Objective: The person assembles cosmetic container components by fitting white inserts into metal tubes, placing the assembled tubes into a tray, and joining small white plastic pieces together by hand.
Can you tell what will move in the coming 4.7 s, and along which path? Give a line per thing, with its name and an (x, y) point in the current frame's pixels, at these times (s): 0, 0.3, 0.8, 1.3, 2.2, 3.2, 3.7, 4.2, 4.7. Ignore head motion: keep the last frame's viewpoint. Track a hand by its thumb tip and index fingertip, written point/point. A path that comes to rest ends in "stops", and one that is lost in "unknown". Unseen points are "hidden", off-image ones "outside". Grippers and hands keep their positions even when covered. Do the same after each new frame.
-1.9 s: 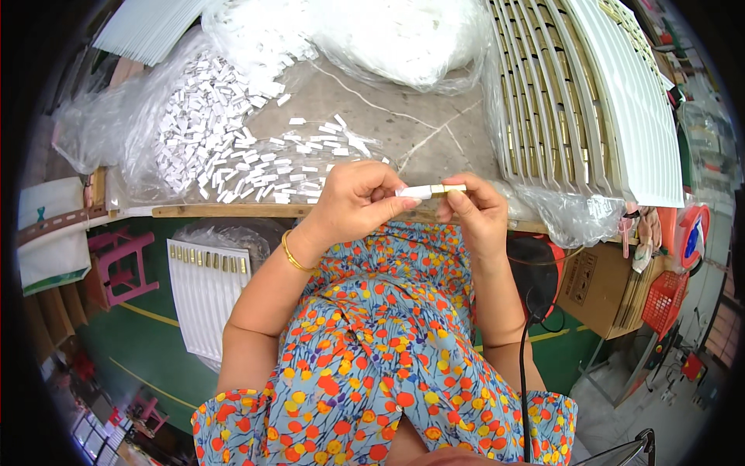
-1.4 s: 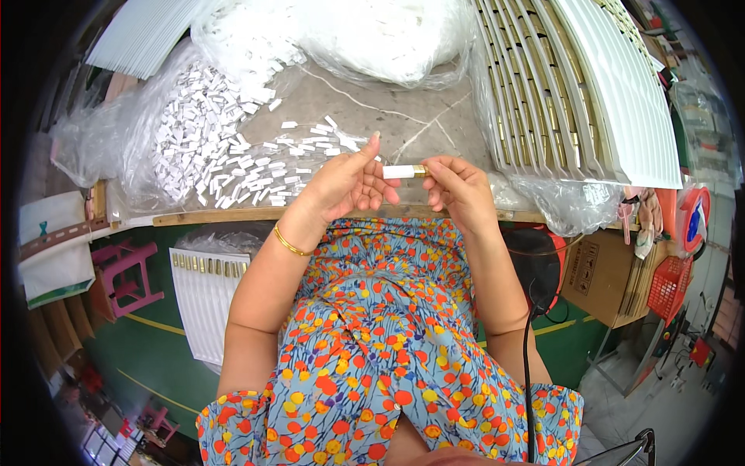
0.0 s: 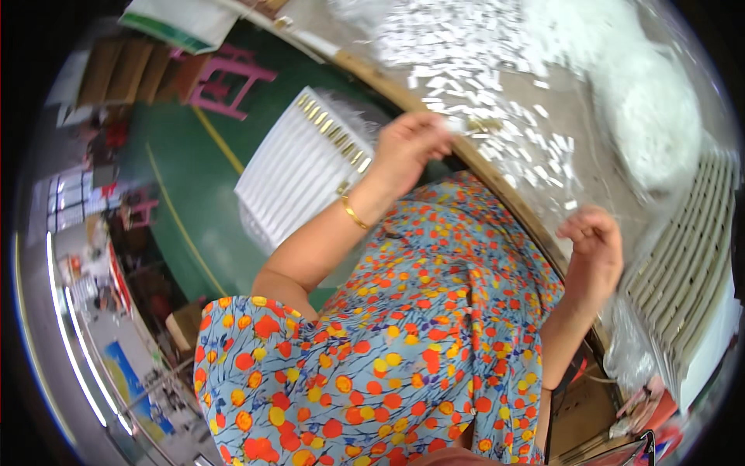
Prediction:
gold tube with white end: (468, 125) (321, 168) (335, 184) (335, 184) hidden hidden hidden hidden hidden
small white plastic piece: hidden hidden hidden hidden hidden hidden (580, 164) (591, 177) (608, 185)
left hand: (434, 133)/(439, 123) (308, 175)/(312, 175) (324, 194)/(322, 199) (308, 165)/(312, 171) (462, 459)/(467, 416) (607, 212)/(577, 200) (576, 159)/(572, 171) (584, 171)/(580, 177) (599, 190)/(601, 188)
right hand: (605, 243)/(587, 212) (677, 265)/(607, 136) (688, 237)/(604, 112) (705, 264)/(668, 157) (672, 214)/(646, 179) (566, 143)/(565, 143) (588, 187)/(589, 172) (607, 192)/(608, 186) (615, 191)/(613, 184)

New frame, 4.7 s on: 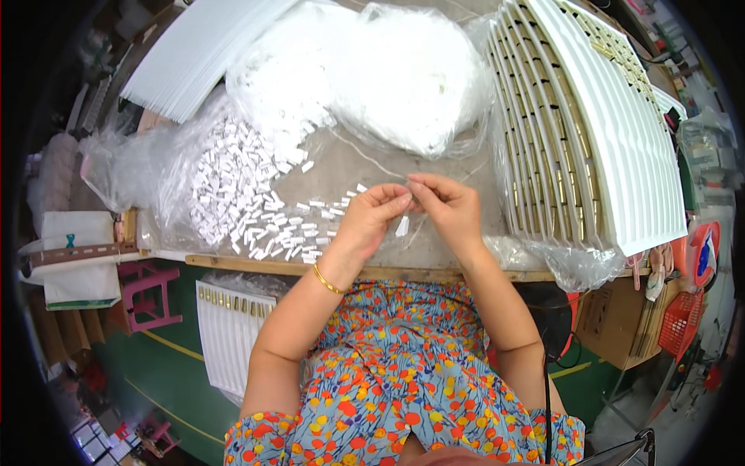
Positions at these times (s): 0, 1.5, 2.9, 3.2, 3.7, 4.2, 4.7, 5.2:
left hand: (405, 198)/(409, 193) (387, 187)/(389, 178) (408, 182)/(409, 170) (410, 173)/(414, 169) (412, 180)/(416, 172) (410, 183)/(414, 170) (407, 186)/(410, 175) (414, 189)/(415, 177)
right hand: (416, 187)/(412, 181) (409, 179)/(405, 169) (423, 181)/(421, 173) (422, 181)/(418, 174) (428, 180)/(427, 172) (428, 184)/(427, 177) (427, 190)/(426, 180) (428, 192)/(427, 185)

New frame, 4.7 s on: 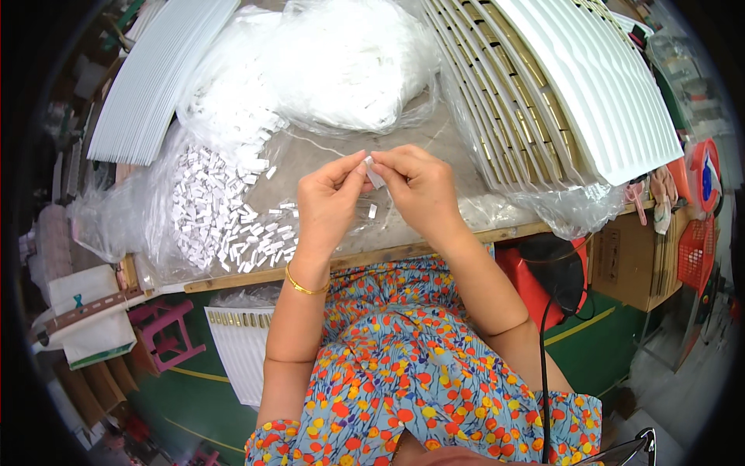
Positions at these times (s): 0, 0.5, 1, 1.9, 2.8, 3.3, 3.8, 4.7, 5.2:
small white plastic piece: (374, 172) (375, 171) (366, 177) (357, 169) (332, 174) (290, 133) (292, 112) (288, 109) (320, 106)
left hand: (362, 166)/(365, 155) (369, 168)/(369, 155) (353, 159)/(355, 157) (346, 164)/(351, 156) (327, 172)/(331, 164) (280, 128)/(282, 123) (284, 107)/(286, 101) (293, 108)/(290, 106) (332, 97)/(329, 95)
right hand: (383, 165)/(379, 156) (384, 167)/(382, 160) (384, 185)/(381, 178) (370, 181)/(372, 181) (385, 68)/(384, 70) (329, 94)/(311, 61) (336, 85)/(323, 65) (403, 111)/(399, 92) (413, 126)/(417, 94)

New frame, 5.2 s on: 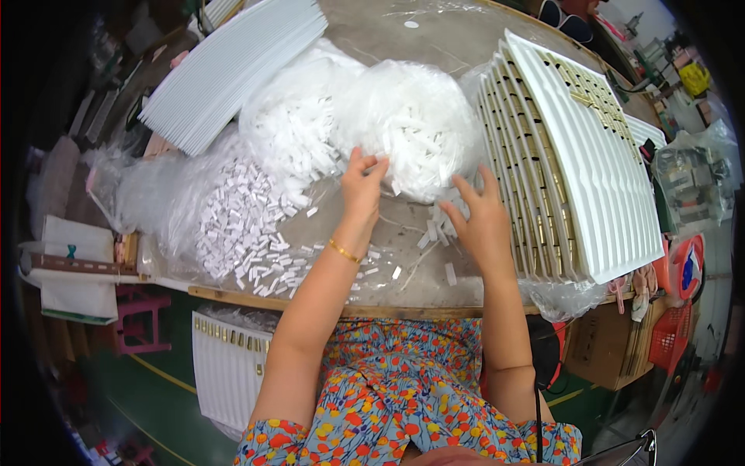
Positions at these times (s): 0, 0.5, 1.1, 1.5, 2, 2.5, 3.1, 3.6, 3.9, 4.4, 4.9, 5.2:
small white plastic piece: (372, 165) (378, 154) (426, 112) (392, 129) (384, 134) (309, 158) (294, 233) (294, 255) (317, 255) (325, 258) (309, 257) (361, 249)
clear bag of translucent caps: (410, 130) (407, 132) (427, 102) (411, 120) (409, 117) (412, 115) (416, 121) stops
translucent plastic cap: hidden hidden hidden hidden hidden hidden hidden hidden hidden hidden (395, 190) (386, 244)
left hand: (386, 161)/(381, 157) (383, 153)/(379, 155) (427, 118)/(424, 114) (395, 134)/(391, 131) (391, 136)/(387, 132) (311, 164)/(313, 163) (291, 228)/(294, 225) (291, 252)/(293, 246) (311, 252)/(316, 247) (320, 254)/(324, 250) (305, 254)/(308, 250) (357, 244)/(363, 240)
right hand: (451, 208)/(460, 181) (396, 68)/(397, 68) outside (453, 66)/(437, 70) (416, 161)/(412, 130) (425, 136)/(424, 121) (400, 198)/(396, 190) (409, 177)/(409, 172) (421, 251)/(423, 245) (401, 224)/(398, 217) (399, 198)/(395, 188) (394, 254)/(395, 244)

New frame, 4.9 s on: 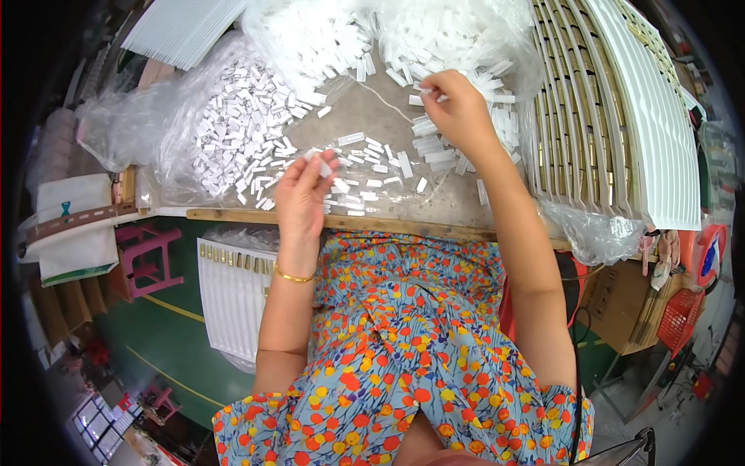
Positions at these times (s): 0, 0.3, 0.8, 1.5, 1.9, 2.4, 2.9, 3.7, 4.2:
small white plastic piece: (319, 163) (381, 152) (389, 144) (397, 153) (399, 155) (401, 152) (394, 154) hidden hidden
translucent plastic cap: (424, 89) (412, 147) (407, 156) (406, 156) (407, 155) (406, 155) (402, 164) (421, 207) (448, 196)
left hand: (315, 159)/(317, 154) (376, 146)/(383, 142) (393, 150)/(393, 141) (398, 160)/(399, 148) (399, 165)/(400, 149) (398, 166)/(402, 151) (391, 155)/(403, 150) (418, 213)/(417, 200) (439, 204)/(446, 191)
right hand: (427, 97)/(424, 86) (420, 160)/(422, 147) (413, 172)/(415, 150) (417, 174)/(416, 153) (417, 174)/(416, 154) (416, 172)/(414, 152) (406, 179)/(405, 176) (441, 228)/(441, 219) (701, 230)/(708, 213)

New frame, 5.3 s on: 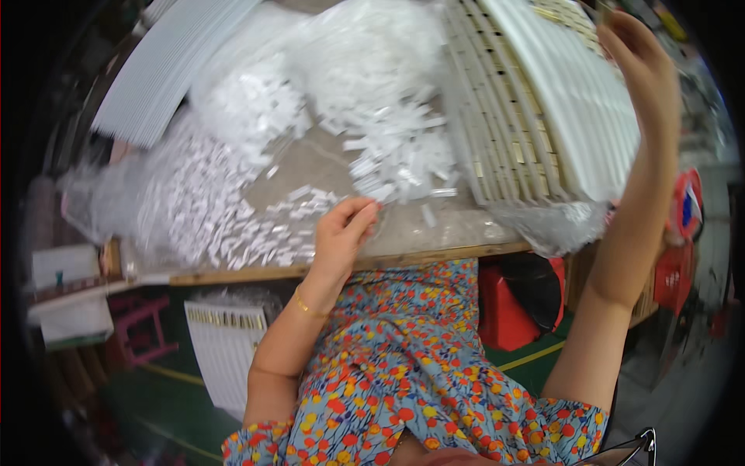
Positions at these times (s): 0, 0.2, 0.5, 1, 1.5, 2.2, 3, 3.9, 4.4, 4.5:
translucent plastic cap: (372, 210) (363, 212) (352, 222) (352, 227) (353, 226) (353, 227) (359, 231) (354, 232) stops
gold tube with white end: (604, 19) (434, 193) (391, 192) (392, 198) (394, 198) (391, 207) (400, 212) (393, 215) (397, 218) (397, 222)
left hand: (368, 206)/(372, 205) (371, 210)/(375, 205) (366, 217)/(370, 212) (368, 222)/(371, 218) (367, 220)/(368, 217) (369, 225)/(371, 223) (374, 228)/(375, 221) (374, 228)/(372, 223) stops
right hand: (599, 26)/(595, 6) (435, 210)/(422, 177) (402, 179)/(398, 166) (399, 178)/(407, 181) (401, 175)/(408, 183) (396, 196)/(401, 195) (403, 204)/(398, 201) (404, 209)/(395, 205) (409, 217)/(400, 211) (411, 217)/(402, 211)

